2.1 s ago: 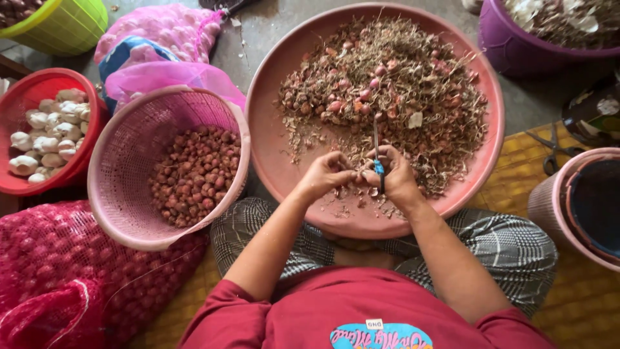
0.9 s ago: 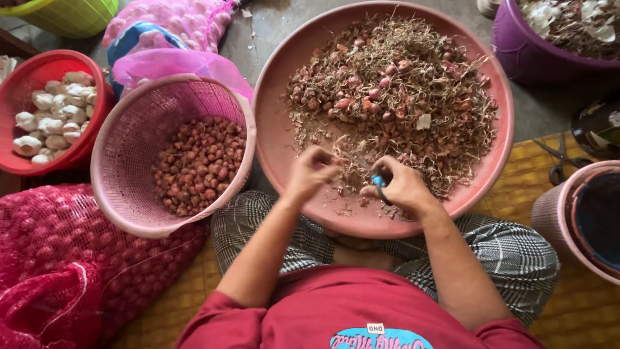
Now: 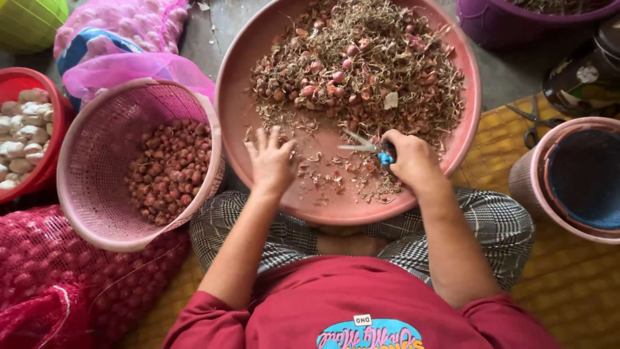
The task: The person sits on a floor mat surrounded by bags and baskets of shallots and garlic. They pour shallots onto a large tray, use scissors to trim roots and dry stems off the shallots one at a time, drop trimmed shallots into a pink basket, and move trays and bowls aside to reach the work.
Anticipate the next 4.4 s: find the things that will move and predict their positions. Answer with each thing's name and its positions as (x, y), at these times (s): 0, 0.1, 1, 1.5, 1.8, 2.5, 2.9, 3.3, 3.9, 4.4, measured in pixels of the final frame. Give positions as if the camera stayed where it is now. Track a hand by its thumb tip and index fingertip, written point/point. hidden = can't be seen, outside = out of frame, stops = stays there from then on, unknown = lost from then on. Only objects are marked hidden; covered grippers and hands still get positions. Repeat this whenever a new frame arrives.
blue-handled scissors: (376, 150) (375, 148) (366, 153) (356, 164) (361, 159) (354, 166) (353, 167) (395, 135) (388, 140) (368, 142)
small red shallot: hidden hidden (350, 160) (330, 151) (330, 151) (325, 145) (330, 154) hidden hidden hidden
small red shallot: hidden hidden hidden hidden hidden hidden hidden hidden (329, 146) (341, 150)
left hand: (304, 161)/(299, 142) (313, 159)/(309, 144) (348, 160)/(347, 151) (329, 153)/(325, 146) (328, 150)/(323, 146) (323, 149)/(318, 142) (327, 157)/(322, 151) (352, 131)/(356, 120) (330, 152)/(331, 144) (341, 157)/(341, 140)
right hand: (392, 158)/(388, 141) (390, 155)/(385, 141) (352, 159)/(357, 135) (346, 178)/(358, 163) (349, 170)/(359, 155) (342, 177)/(358, 156) (343, 177)/(354, 164) (378, 141)/(389, 133) (369, 149)/(382, 136) (353, 156)/(357, 133)

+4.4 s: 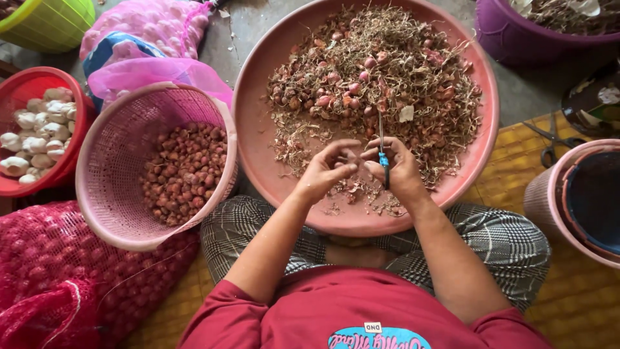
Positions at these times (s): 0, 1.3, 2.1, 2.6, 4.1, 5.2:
blue-handled scissors: (382, 154) (370, 176) (387, 154) (374, 155) (376, 169) (373, 156)
small red shallot: (355, 161) (330, 174) hidden hidden hidden hidden
small red shallot: hidden hidden hidden (359, 154) (338, 161) (358, 155)
left hand: (354, 168)/(355, 150) (328, 161)/(326, 161) (323, 118)/(322, 106) (356, 156)/(355, 153) (326, 160)/(324, 151) (354, 160)/(353, 154)
right hand: (366, 167)/(371, 144) (358, 187)/(366, 175) (371, 161)/(385, 146) (361, 161)/(367, 141) (360, 178)/(373, 167) (361, 164)/(366, 144)

